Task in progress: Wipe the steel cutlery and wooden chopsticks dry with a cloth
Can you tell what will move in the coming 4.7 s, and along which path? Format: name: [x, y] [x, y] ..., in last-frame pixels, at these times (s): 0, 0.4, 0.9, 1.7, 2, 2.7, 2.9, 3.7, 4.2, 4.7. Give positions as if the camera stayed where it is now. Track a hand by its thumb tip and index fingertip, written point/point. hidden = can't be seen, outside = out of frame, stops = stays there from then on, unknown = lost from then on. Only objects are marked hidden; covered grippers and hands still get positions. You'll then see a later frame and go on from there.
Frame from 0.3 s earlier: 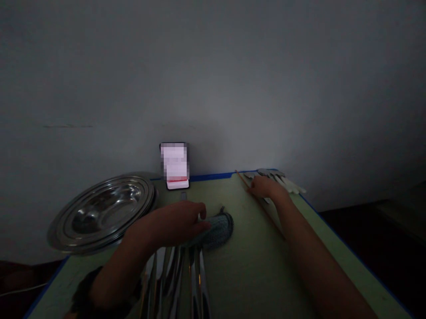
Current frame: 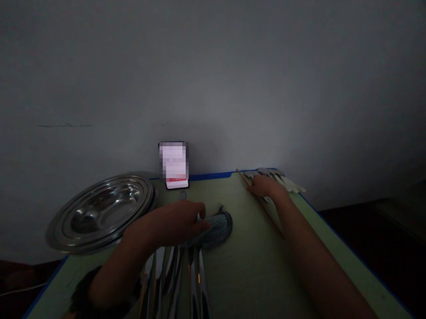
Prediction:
green knitted cloth: [216, 229] [216, 229] [216, 229] [216, 229] [199, 240] [214, 242] [219, 227] [226, 189] [222, 192] [223, 207]
wooden chopstick: [101, 292] [101, 292] [101, 292] [101, 292] [101, 292] outside outside [206, 206] [200, 204] [209, 202]
left hand: [209, 223]/[203, 224] [209, 223]/[204, 223] [209, 224]/[203, 224] [197, 215]/[193, 217] [157, 215]/[153, 222] [139, 285]/[134, 294] [138, 286]/[132, 297] [208, 208]/[207, 213] [204, 208]/[205, 220] [210, 212]/[209, 226]

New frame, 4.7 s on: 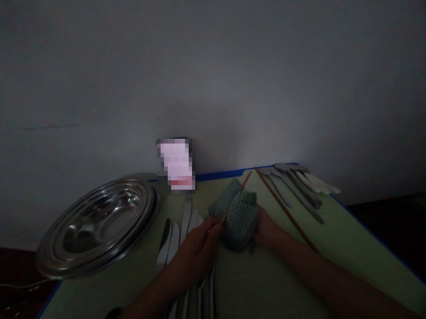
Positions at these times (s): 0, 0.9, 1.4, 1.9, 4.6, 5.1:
green knitted cloth: [237, 215] [243, 208] [241, 205] [229, 200] [212, 205] [212, 205]
wooden chopstick: [221, 223] [228, 230] [228, 234] [224, 236] [219, 232] [215, 225]
left hand: [222, 225]/[222, 241] [230, 235]/[230, 244] [233, 237]/[233, 240] [229, 236]/[231, 242] [224, 230]/[232, 226] [220, 223]/[227, 217]
right hand: [238, 197]/[222, 205] [239, 191]/[240, 197] [239, 184]/[240, 192] [243, 169]/[238, 182] [225, 175]/[221, 178] [221, 179]/[220, 187]

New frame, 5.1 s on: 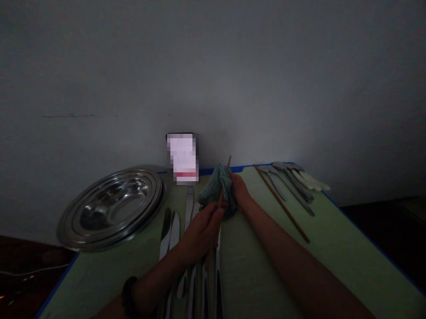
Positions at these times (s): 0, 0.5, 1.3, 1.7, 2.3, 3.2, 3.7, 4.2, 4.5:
green knitted cloth: [218, 191] [222, 184] [224, 182] [223, 185] [225, 187] stops
left hand: [222, 210]/[228, 206] [225, 209]/[233, 201] [224, 209]/[228, 210] [225, 213]/[229, 216] [223, 213]/[226, 218] [228, 223]/[228, 219] [224, 229]/[234, 234] [227, 226]/[227, 225] [226, 227]/[230, 221]
right hand: [223, 172]/[222, 180] [237, 167]/[224, 169] [228, 166]/[221, 172] [227, 167]/[226, 171] [222, 168]/[221, 171] [232, 165]/[226, 173] stops

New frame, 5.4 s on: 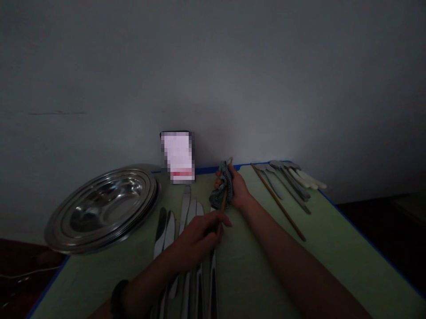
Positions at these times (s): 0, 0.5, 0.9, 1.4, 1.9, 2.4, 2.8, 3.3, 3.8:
green knitted cloth: [222, 186] [219, 189] [236, 176] [263, 182] [250, 161] [241, 212] [243, 228] [241, 235] [253, 220]
wooden chopstick: [222, 211] [222, 216] [225, 203] [232, 194] [218, 177] [270, 209] [275, 228] [290, 230] [255, 202]
left hand: [219, 238]/[231, 230] [226, 236]/[226, 248] [225, 224]/[220, 246] [225, 243]/[211, 276] [209, 219]/[192, 236] [190, 189]/[186, 190] [202, 192]/[206, 191] [200, 206]/[199, 208] [193, 183]/[196, 184]
right hand: [228, 165]/[220, 173] [223, 163]/[215, 175] [235, 149]/[233, 157] [266, 135]/[264, 154] [264, 130]/[256, 140] [225, 193]/[215, 200] [219, 213]/[214, 219] [217, 217]/[226, 221] [230, 203]/[239, 210]

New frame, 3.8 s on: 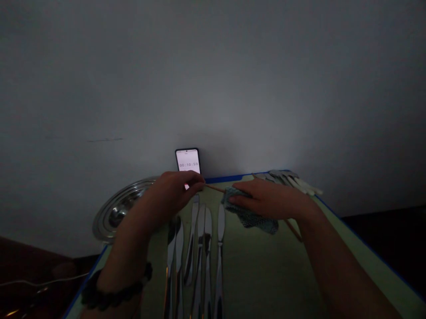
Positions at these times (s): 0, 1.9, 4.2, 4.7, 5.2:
green knitted cloth: [248, 213] [247, 168] [256, 208] [253, 185] [257, 206]
wooden chopstick: [250, 199] [228, 182] [220, 193] [220, 179] [223, 193]
left hand: [203, 185]/[205, 187] [217, 198]/[214, 208] [191, 201]/[193, 207] [195, 196]/[197, 198] [196, 200]/[193, 206]
right hand: [230, 200]/[238, 206] [260, 144]/[251, 152] [251, 192]/[248, 199] [248, 170]/[241, 177] [246, 189]/[244, 196]

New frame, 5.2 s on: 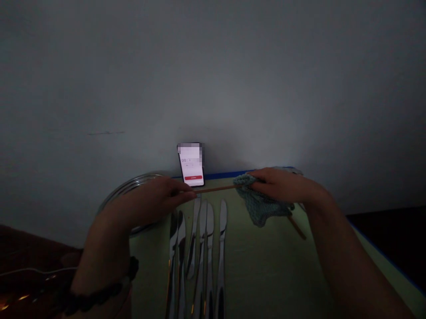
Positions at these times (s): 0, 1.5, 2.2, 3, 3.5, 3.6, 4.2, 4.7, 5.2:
green knitted cloth: [260, 202] [256, 191] [252, 190] [276, 216] [264, 215] [266, 217] [268, 166] [246, 172] [247, 171]
wooden chopstick: [225, 188] [226, 180] [221, 181] [226, 194] [221, 194] [221, 194] [218, 167] [225, 179] [216, 172]
left hand: [196, 195]/[194, 200] [199, 191]/[196, 197] [192, 193]/[191, 199] [200, 201]/[199, 207] [194, 201]/[193, 209] [194, 200]/[193, 209] [195, 182]/[195, 191] [217, 189]/[214, 204] [197, 187]/[191, 204]
right hand: [249, 184]/[247, 191] [249, 177]/[251, 181] [247, 180]/[248, 184] [250, 194]/[254, 200] [236, 192]/[245, 199] [236, 194]/[244, 201] [266, 137]/[264, 149] [267, 139]/[252, 151] [266, 140]/[251, 145]

